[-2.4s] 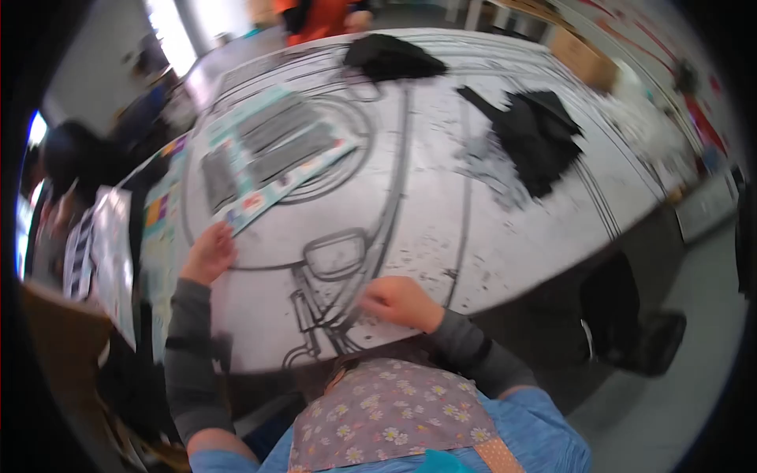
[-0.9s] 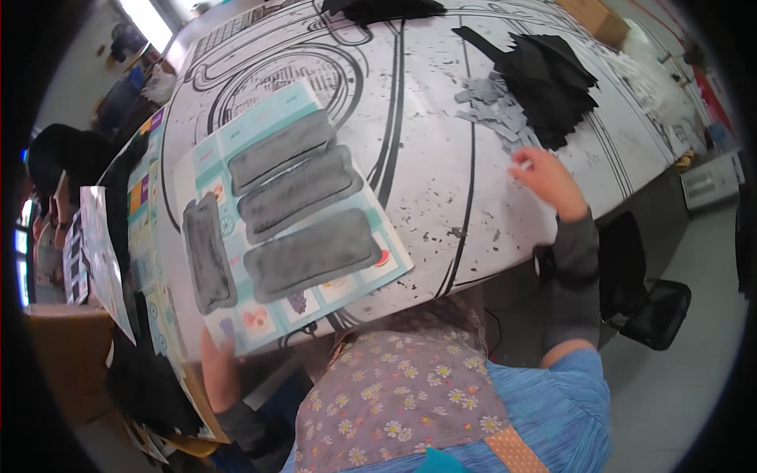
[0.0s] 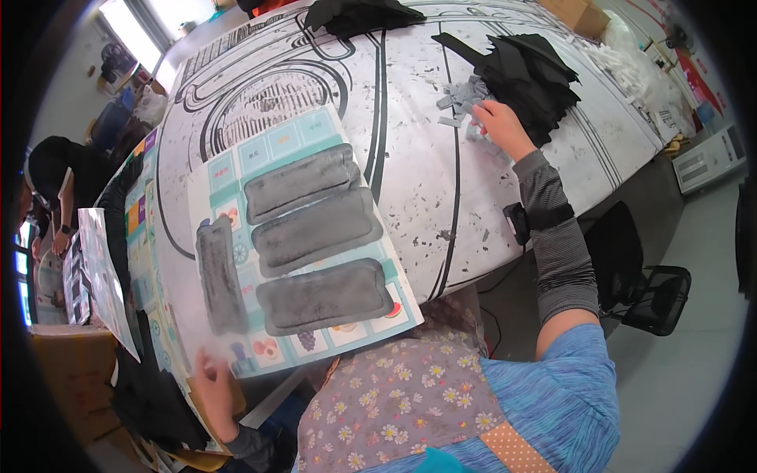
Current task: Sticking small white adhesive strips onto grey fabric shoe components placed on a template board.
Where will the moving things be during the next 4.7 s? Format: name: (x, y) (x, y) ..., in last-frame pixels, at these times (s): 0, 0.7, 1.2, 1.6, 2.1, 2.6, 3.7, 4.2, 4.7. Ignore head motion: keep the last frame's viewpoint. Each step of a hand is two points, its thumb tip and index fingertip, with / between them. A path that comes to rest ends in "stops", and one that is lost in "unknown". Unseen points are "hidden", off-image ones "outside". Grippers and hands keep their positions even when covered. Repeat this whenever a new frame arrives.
small pale adhesive strip: (475, 118) (424, 165) (342, 306) (385, 345) (379, 301) (377, 294) stops
small pale adhesive strip: hidden hidden hidden hidden hidden hidden (321, 348) (275, 317) (280, 313)
left hand: (223, 364)/(205, 346) (326, 323)/(319, 287) (328, 297)/(349, 278) (351, 348)/(371, 343) (362, 326)/(362, 308) (374, 322)/(372, 300) (330, 362)/(301, 304) (270, 335)/(264, 325) (276, 330)/(267, 315)
right hand: (473, 114)/(473, 115) (429, 162)/(418, 162) (364, 311)/(348, 301) (412, 335)/(392, 328) (401, 296)/(412, 286) (395, 289)/(407, 285) (342, 360)/(313, 346) (292, 323)/(279, 316) (294, 319)/(282, 311)

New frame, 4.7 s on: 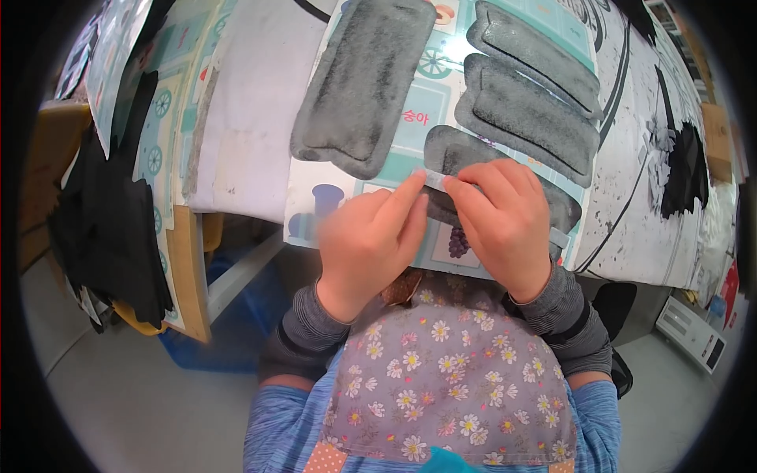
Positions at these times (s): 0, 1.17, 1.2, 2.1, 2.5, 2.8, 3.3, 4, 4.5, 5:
grey fabric pad: (503, 180) (503, 180) (503, 180) (503, 180) (509, 194) (510, 190) (621, 259) (668, 251) stops
small pale adhesive strip: (558, 238) (558, 238) (558, 238) (540, 231) (543, 224) (544, 218) (653, 261) hidden hidden hidden
small pale adhesive strip: (434, 180) (432, 178) (434, 177) (421, 172) (425, 175) (429, 179) (581, 274) (662, 249) stops
left hand: (412, 200)/(425, 173) (417, 193)/(423, 174) (417, 193)/(423, 173) (406, 208)/(415, 199) (372, 202)/(373, 192) (385, 199)/(384, 193) (398, 201)/(396, 192) (428, 224)/(427, 174) (517, 234)/(492, 141) (515, 234)/(512, 204)
right hand: (465, 206)/(459, 185) (472, 216)/(456, 182) (470, 216)/(456, 183) (559, 248)/(566, 245) (561, 241)/(565, 241) (562, 231)/(573, 219) (659, 266)/(664, 257) (691, 247)/(695, 243) (530, 251)/(535, 229) (538, 238)/(544, 229)

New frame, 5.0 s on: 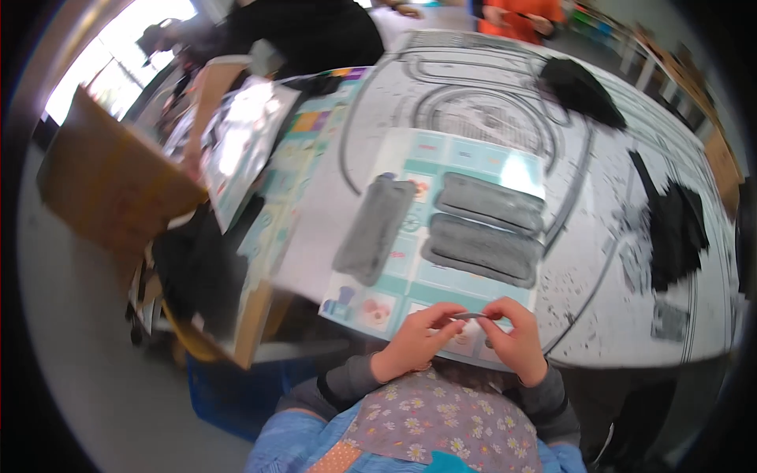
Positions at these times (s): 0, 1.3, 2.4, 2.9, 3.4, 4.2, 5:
small pale adhesive strip: (468, 316) (479, 311) (570, 280) (559, 279) (538, 261) (532, 268) (530, 266)
left hand: (458, 321)/(459, 304) (342, 265)/(340, 251) (444, 310)/(444, 305) (461, 304)/(470, 283) (492, 308)/(503, 283) (512, 307)/(524, 271) (516, 299)/(522, 269)
right hand: (479, 326)/(483, 319) (496, 314)/(497, 313) (583, 289)/(583, 286) (570, 288)/(570, 281) (552, 265)/(561, 262) (542, 275)/(561, 281) (538, 274)/(549, 278)

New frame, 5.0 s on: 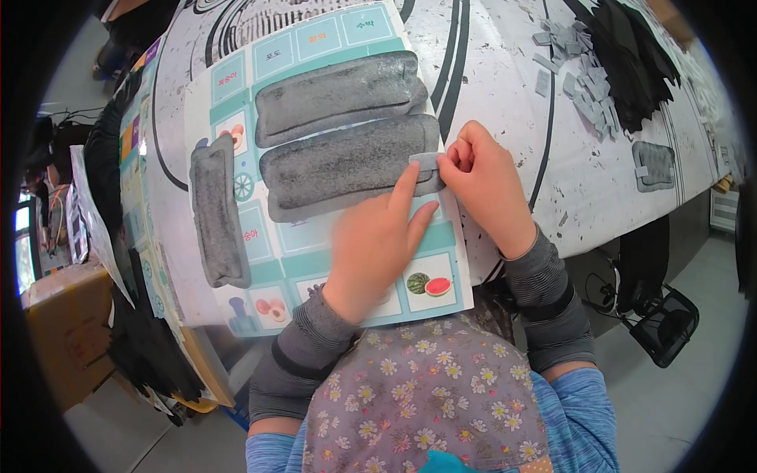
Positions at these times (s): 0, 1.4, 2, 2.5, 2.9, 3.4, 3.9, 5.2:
small pale adhesive strip: hidden (548, 62) (354, 112) (278, 174) (280, 188) (281, 189) (283, 190) (284, 195)
left hand: (428, 210)/(417, 166) (277, 220)/(269, 205) (276, 218)/(266, 201) (282, 216)/(274, 200) (283, 217)/(275, 201) (286, 214)/(275, 201) (295, 212)/(280, 192) (289, 224)/(264, 203)
right hand: (447, 160)/(466, 161) (550, 90)/(550, 75) (359, 100)/(359, 106) (287, 167)/(293, 163) (290, 173)/(296, 162) (298, 172)/(301, 160) (296, 175)/(299, 161) (346, 252)/(310, 206)

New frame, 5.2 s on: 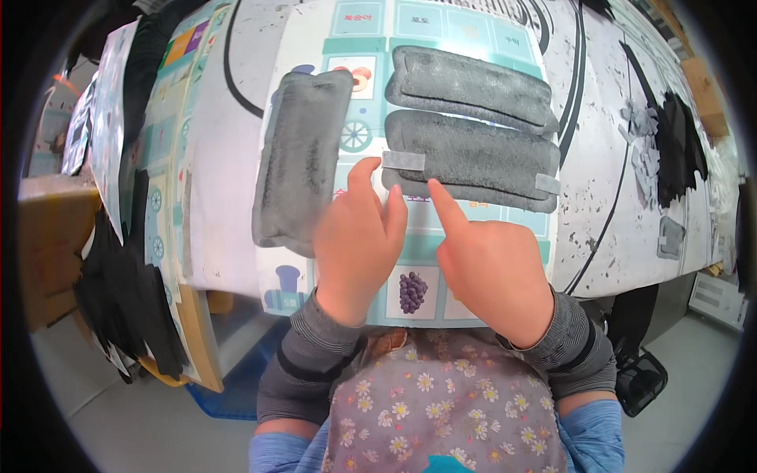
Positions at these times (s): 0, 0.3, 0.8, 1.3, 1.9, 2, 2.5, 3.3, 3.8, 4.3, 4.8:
grey fabric pad: (471, 158) (471, 158) (471, 158) (471, 158) (471, 158) (471, 158) (476, 155) (500, 163) (602, 248) (631, 244) (633, 241)
small pale adhesive strip: (548, 183) (548, 183) (548, 183) (548, 183) (548, 183) (546, 182) (541, 179) (559, 181) (647, 258) hidden hidden
small pale adhesive strip: (403, 161) (406, 159) (405, 162) (402, 160) (400, 157) (400, 157) (410, 162) (429, 171) (569, 258) (612, 244) (614, 244)
left hand: (395, 194)/(374, 161) (391, 195)/(383, 170) (387, 200)/(386, 161) (388, 195)/(393, 161) (403, 196)/(414, 163) (405, 193)/(412, 160) (405, 194)/(405, 160) (394, 191)/(379, 147) (392, 193)/(376, 144) (400, 193)/(390, 152) (403, 191)/(401, 160)
right hand: (456, 242)/(437, 183) (435, 239)/(413, 166) (419, 231)/(405, 166) (427, 220)/(428, 164) (565, 187)/(565, 183) (551, 185)/(553, 184) (551, 182)/(552, 186) (544, 182)/(563, 157) (641, 260)/(653, 249) (665, 237)/(676, 232) (547, 118)/(539, 129)

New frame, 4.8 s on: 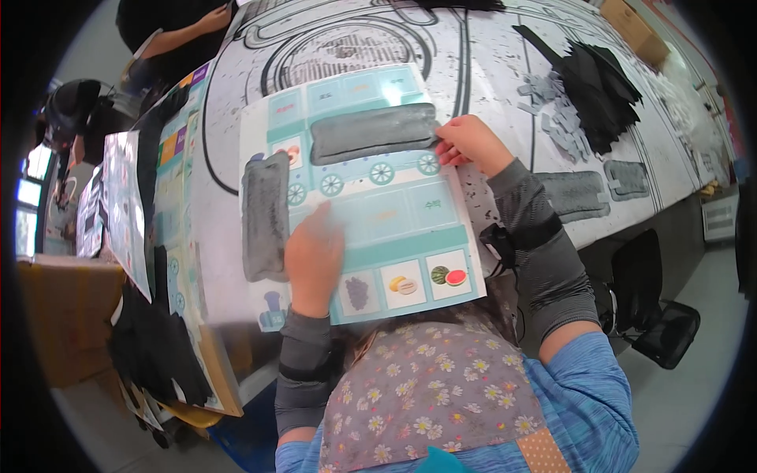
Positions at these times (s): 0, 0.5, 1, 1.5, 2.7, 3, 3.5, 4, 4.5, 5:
grey fabric pad: (375, 132) (404, 190) (417, 218) stops
small pale adhesive strip: hidden hidden hidden (555, 134) (480, 205) (467, 201) stops
left hand: (337, 225)/(329, 204) (326, 235)/(323, 220) (345, 274)/(343, 256) (334, 274)/(331, 262) (426, 261)/(430, 240) (443, 243)/(450, 224) (447, 231)/(457, 211) (452, 231)/(461, 213) (457, 229)/(458, 219) (464, 227)/(464, 209)
right hand: (439, 129)/(439, 141) (480, 191)/(480, 191) (493, 224)/(496, 221) (560, 142)/(566, 137) (491, 192)/(487, 187) (486, 196)/(496, 192) (483, 201)/(502, 199) (483, 202)/(502, 199) (479, 206)/(490, 201) (484, 197)/(495, 192)

